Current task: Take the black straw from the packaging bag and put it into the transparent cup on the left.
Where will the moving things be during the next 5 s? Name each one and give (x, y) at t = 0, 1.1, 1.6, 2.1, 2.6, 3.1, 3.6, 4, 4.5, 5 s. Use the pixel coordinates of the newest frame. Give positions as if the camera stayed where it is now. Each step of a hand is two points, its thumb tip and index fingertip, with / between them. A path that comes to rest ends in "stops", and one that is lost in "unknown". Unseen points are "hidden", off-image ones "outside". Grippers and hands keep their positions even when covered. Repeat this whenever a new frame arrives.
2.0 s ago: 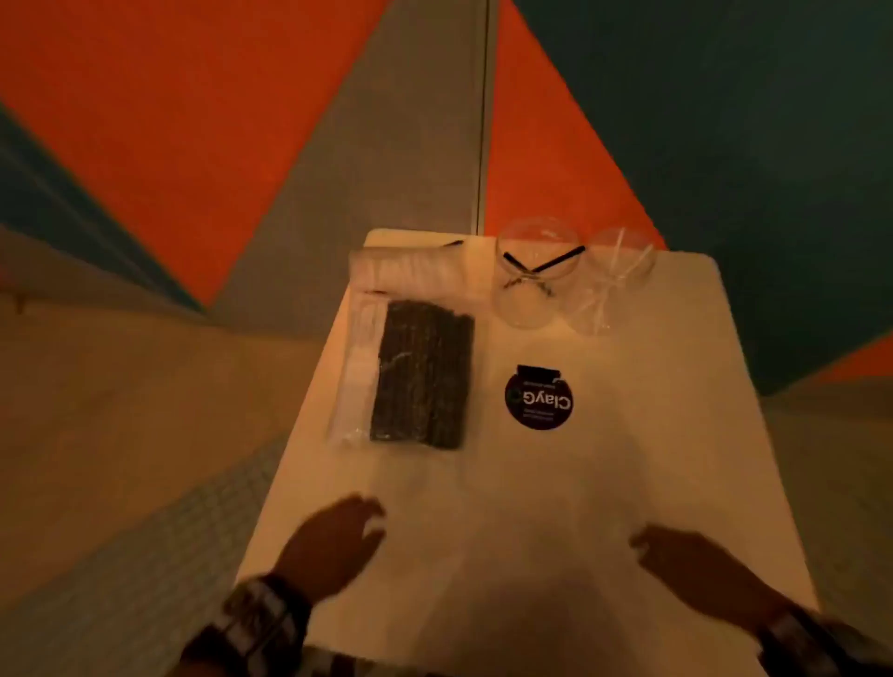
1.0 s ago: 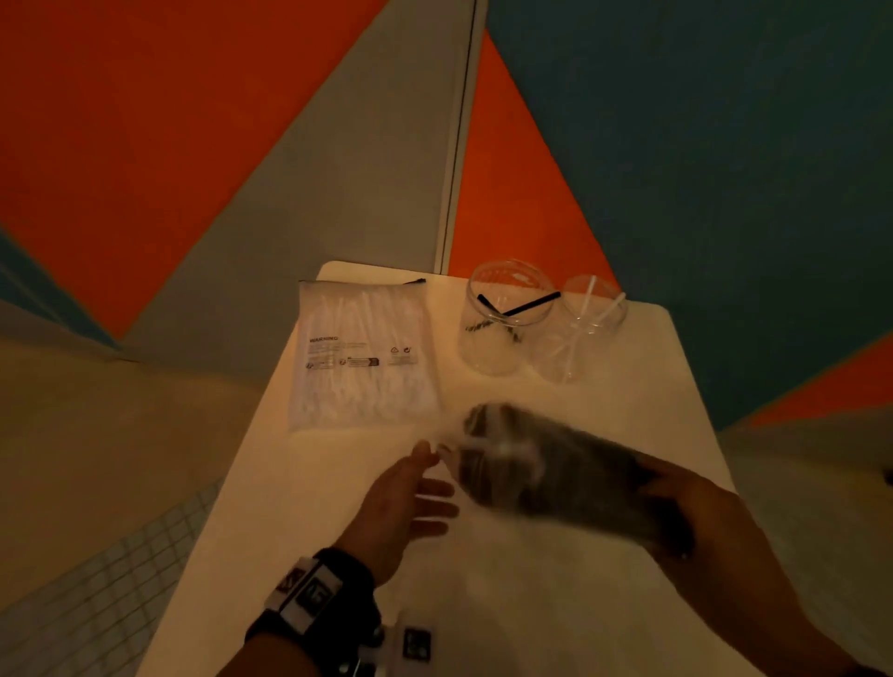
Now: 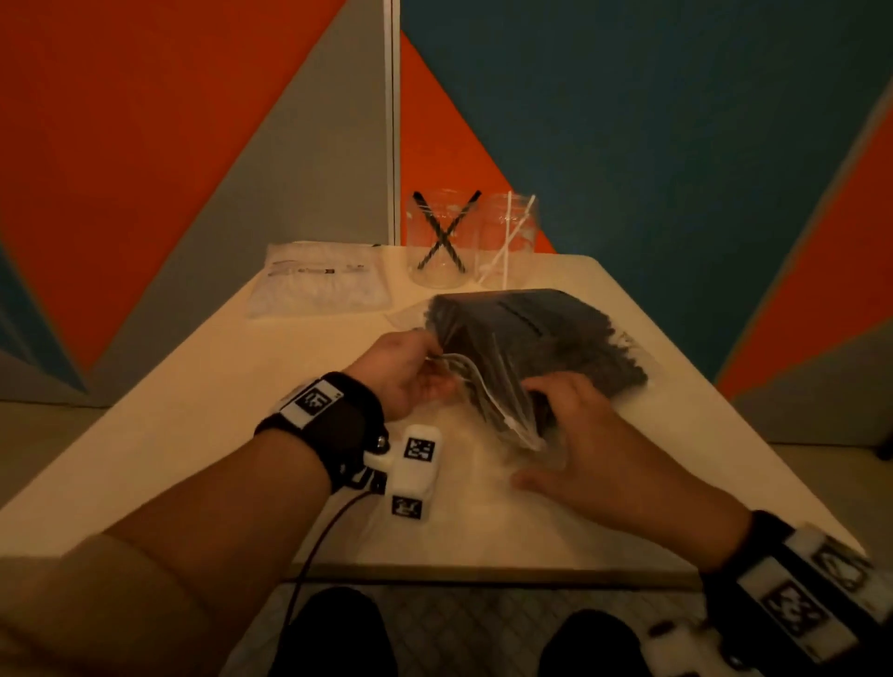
clear zip bag of black straws: (530, 352) (525, 300) (531, 295) (551, 299) (548, 295) (543, 303) (541, 306) (534, 306) (538, 321) (539, 323)
left hand: (438, 357)/(452, 354) (472, 304)/(468, 309) (455, 276)/(455, 272) (441, 275)/(441, 273) (467, 284)/(466, 286) (450, 274)/(453, 282) (464, 301)/(457, 302) (434, 292)/(430, 289) (432, 279)/(433, 276) (470, 299)/(431, 280)
right hand: (505, 488)/(515, 383) (588, 278)/(583, 290) (587, 305)/(578, 318) (628, 299)/(619, 313) (620, 297)/(611, 317) (620, 290)/(615, 300) (612, 306)/(605, 315) (618, 306)/(607, 322) (458, 312)/(488, 285) (501, 269)/(501, 266)

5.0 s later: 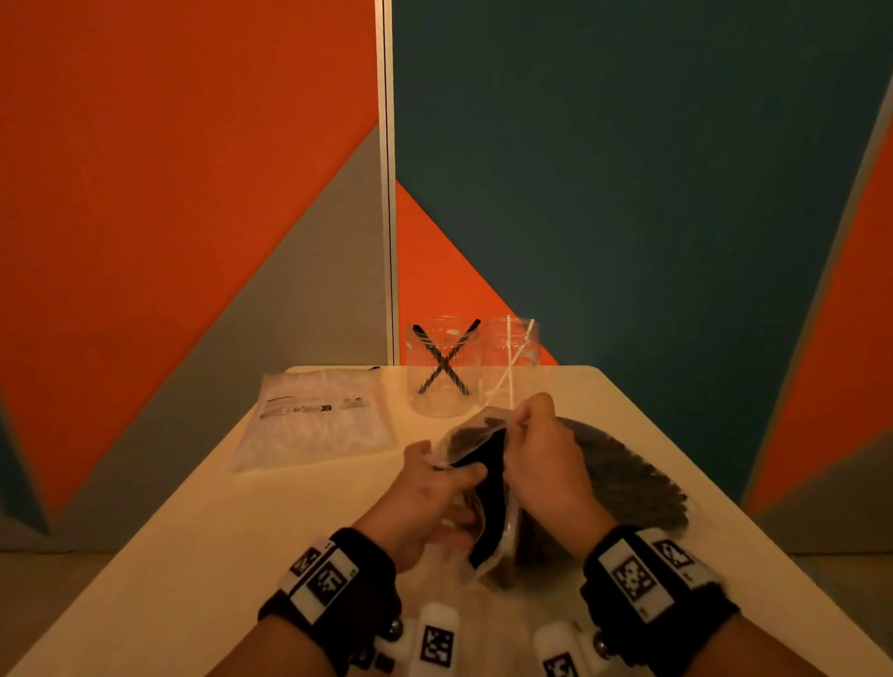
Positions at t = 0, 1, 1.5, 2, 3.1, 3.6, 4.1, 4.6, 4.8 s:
clear zip bag of black straws: (565, 491) (532, 424) (547, 417) (556, 462) (672, 552) (670, 553) (662, 550) (656, 551) (657, 560)
wide transparent cup: (444, 366) (444, 366) (453, 356) (427, 433) (422, 486) stops
bunch of black straws: hidden hidden hidden hidden hidden hidden (542, 529) (452, 520) (405, 520)
left hand: (484, 464)/(437, 434) (456, 426)/(464, 409) (461, 346)/(453, 351) (444, 408)/(416, 428) (610, 521)/(604, 503) (588, 516)/(587, 493) (538, 526)/(539, 488) (476, 532)/(481, 510) (417, 549)/(434, 521)
right hand: (515, 426)/(515, 423) (532, 355)/(542, 377) (556, 348)/(540, 361) (540, 398)/(530, 420) (615, 498)/(592, 465) (618, 486)/(590, 468) (614, 491)/(601, 470) (622, 486)/(618, 465) (644, 454)/(628, 445)

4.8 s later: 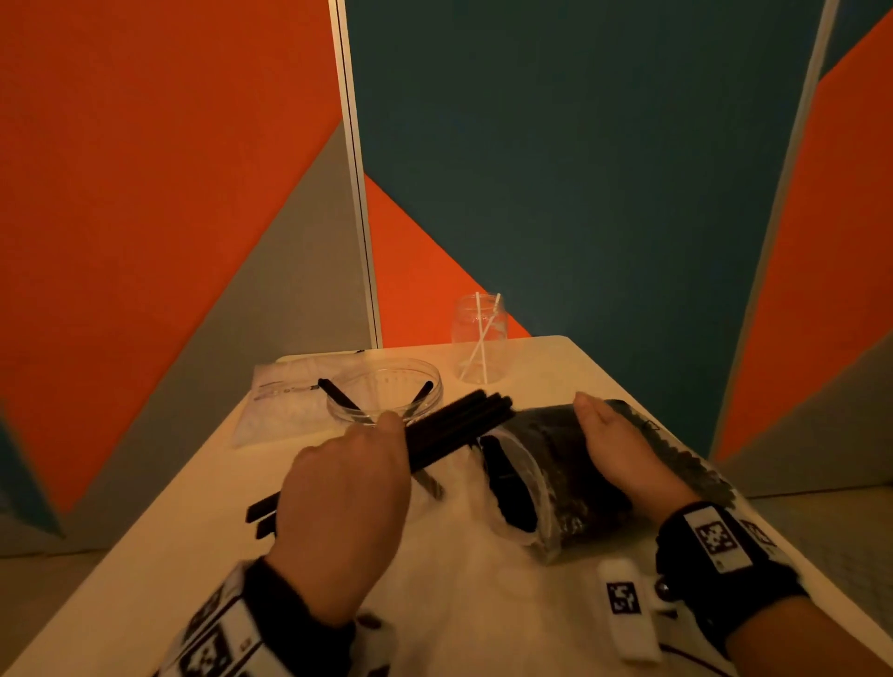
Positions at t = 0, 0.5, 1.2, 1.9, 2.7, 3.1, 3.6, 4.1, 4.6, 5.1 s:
clear zip bag of black straws: (593, 475) (566, 476) (590, 458) (589, 469) (593, 466) (592, 470) (582, 470) (581, 469) (574, 474) (579, 460)
bunch of black straws: (384, 461) (429, 413) (382, 393) (378, 425) stops
bunch of black straws: hidden hidden hidden hidden hidden hidden (506, 478) (502, 480) (368, 479) (422, 472)
left hand: (388, 470)/(399, 446) (444, 419)/(441, 405) (391, 309)/(366, 297) (527, 488)/(533, 487) (552, 474)/(537, 484) (553, 493)/(546, 489) (491, 506)/(494, 486) (490, 480)/(494, 453) (332, 496)/(354, 470) (447, 486)/(442, 443)
right hand: (580, 391)/(573, 388) (561, 296)/(504, 297) (516, 483)/(516, 446) (586, 497)/(577, 427) (586, 504)/(577, 422) (591, 512)/(577, 424) (594, 512)/(576, 427) (590, 511)/(575, 426) (540, 478)/(553, 407) (431, 371)/(436, 412)

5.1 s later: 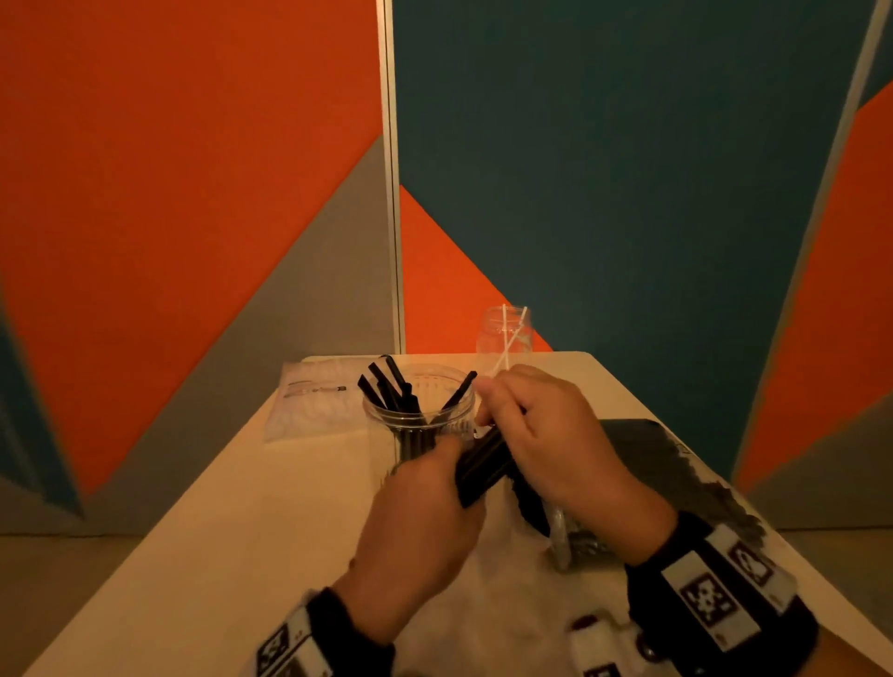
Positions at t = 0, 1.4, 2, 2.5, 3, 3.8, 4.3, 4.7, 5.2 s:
clear zip bag of black straws: (635, 491) (635, 491) (635, 491) (635, 491) (618, 482) (617, 483) (611, 487) stops
wide transparent cup: (419, 440) (427, 457) (434, 453) (430, 447) stops
bunch of black straws: (460, 477) (423, 411) (449, 418) hidden hidden hidden hidden hidden hidden
bunch of black straws: hidden hidden hidden hidden hidden hidden (527, 502) (539, 498) (410, 465)
left hand: (484, 492)/(480, 450) (437, 353)/(426, 359) (459, 360)/(451, 323) (452, 331)/(446, 292) (546, 479)/(548, 474) (561, 489)/(557, 483) (508, 508)/(515, 492) (547, 503)/(550, 467) (414, 459)/(419, 452)
right hand: (479, 380)/(479, 420) (447, 421)/(440, 408) (455, 405)/(461, 379) (538, 420)/(551, 396) (609, 532)/(593, 440) (611, 538)/(590, 442) (614, 542)/(587, 447) (613, 544)/(585, 447) (597, 541)/(584, 443)

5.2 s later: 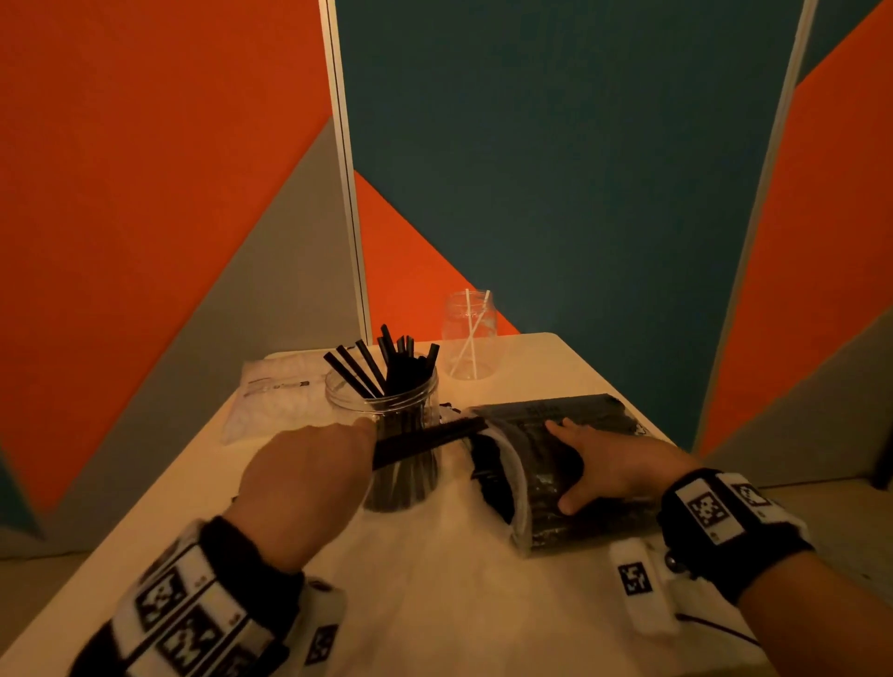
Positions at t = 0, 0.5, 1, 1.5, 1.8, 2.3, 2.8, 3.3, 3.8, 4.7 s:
bunch of black straws: (366, 455) (415, 425) (279, 273) (384, 406) hidden hidden hidden hidden hidden hidden
bunch of black straws: hidden hidden hidden hidden hidden hidden hidden (520, 491) (512, 481) (372, 439)
left hand: (367, 448)/(373, 441) (439, 423)/(435, 399) (291, 221)/(284, 224) (356, 302)/(339, 276) (477, 419)/(480, 426) (531, 464)/(531, 468) (534, 483)/(528, 479) (517, 500)/(517, 481) (518, 491)/(515, 460) (344, 446)/(366, 432)
right hand: (556, 514)/(543, 421) (430, 316)/(405, 332) (411, 414)/(402, 386) (443, 409)/(441, 379) (571, 500)/(565, 434) (582, 514)/(568, 425) (583, 516)/(568, 427) (585, 521)/(563, 431) (586, 521)/(560, 430) (562, 365)/(544, 366)

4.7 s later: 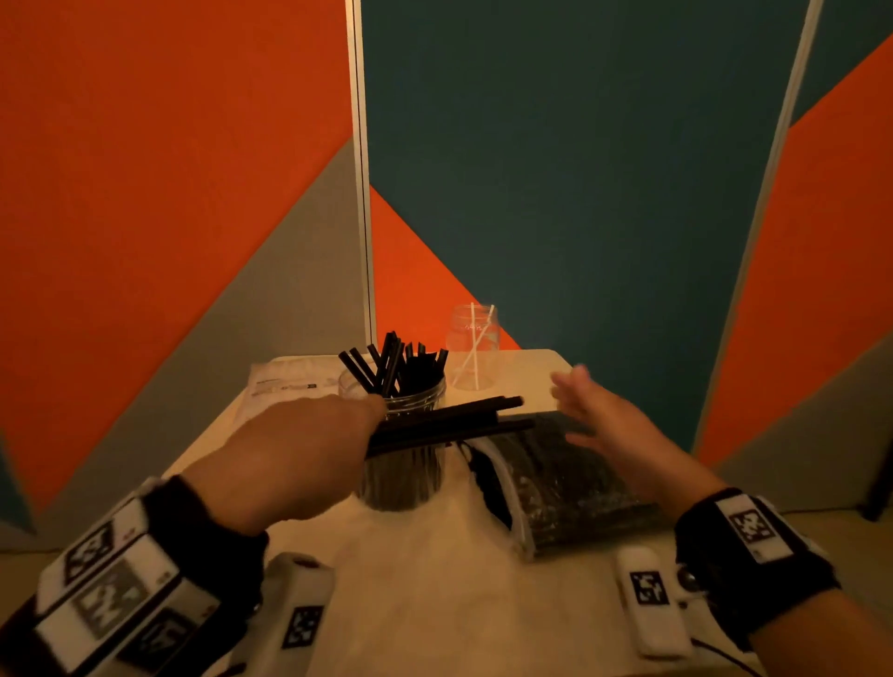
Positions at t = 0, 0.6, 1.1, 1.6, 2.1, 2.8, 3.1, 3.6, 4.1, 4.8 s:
bunch of black straws: (384, 436) (358, 391) (362, 355) (386, 396) hidden hidden hidden hidden hidden hidden
bunch of black straws: hidden hidden hidden hidden hidden hidden (512, 482) (515, 485) (498, 482) (399, 429)
left hand: (361, 437)/(381, 426) (387, 366)/(381, 361) (385, 306)/(362, 294) (476, 435)/(473, 448) (535, 461)/(539, 451) (521, 480)/(515, 486) (495, 469)/(498, 458) (498, 466)/(491, 448) (478, 471)/(474, 464) (373, 418)/(377, 414)
right hand: (565, 373)/(547, 375) (456, 341)/(452, 363) (425, 415)/(420, 387) (566, 506)/(568, 439) (570, 519)/(559, 442) (573, 525)/(562, 435) (574, 525)/(564, 437) (575, 524)/(559, 439) (570, 526)/(553, 442) (552, 484)/(553, 429)

